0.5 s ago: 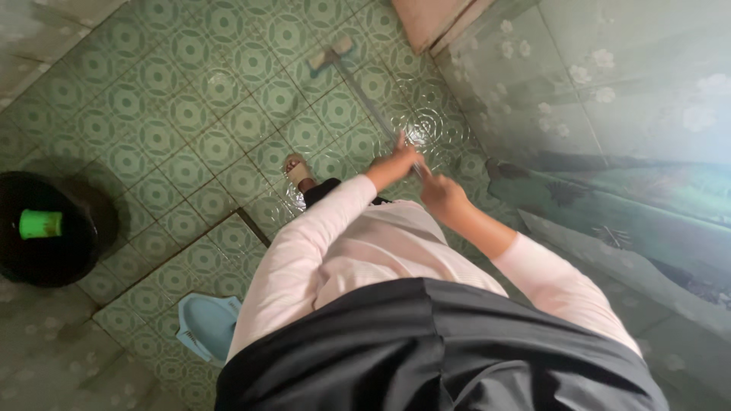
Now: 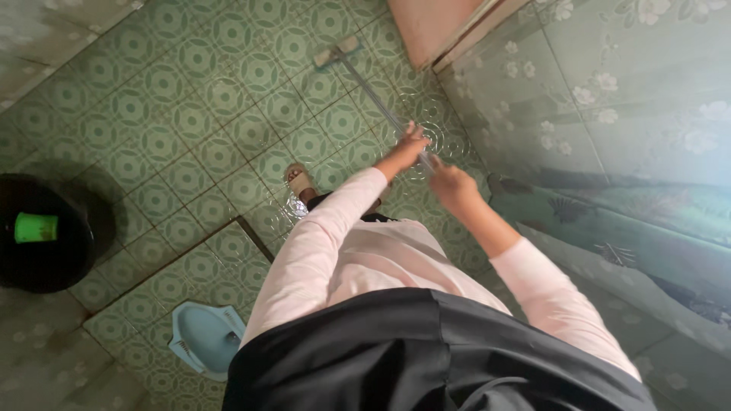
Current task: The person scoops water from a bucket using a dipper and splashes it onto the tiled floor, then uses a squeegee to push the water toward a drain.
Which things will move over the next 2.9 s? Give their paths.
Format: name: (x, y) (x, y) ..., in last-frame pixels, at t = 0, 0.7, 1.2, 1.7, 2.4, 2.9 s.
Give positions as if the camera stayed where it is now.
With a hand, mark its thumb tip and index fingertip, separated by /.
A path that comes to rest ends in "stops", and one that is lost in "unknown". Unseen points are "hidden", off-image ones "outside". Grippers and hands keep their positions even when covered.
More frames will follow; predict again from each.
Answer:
long-handled floor squeegee brush: (375, 97) (386, 70) (382, 48) (390, 120) (376, 143) (330, 142)
left hand: (429, 154)/(438, 139) (437, 127)/(439, 117) (419, 94)/(413, 76) (432, 191)/(439, 187) (436, 191)/(441, 189) (395, 185)/(401, 185)
right hand: (441, 184)/(437, 166) (441, 166)/(439, 145) (423, 139)/(427, 124) (454, 212)/(459, 188) (456, 221)/(447, 189) (408, 218)/(399, 187)

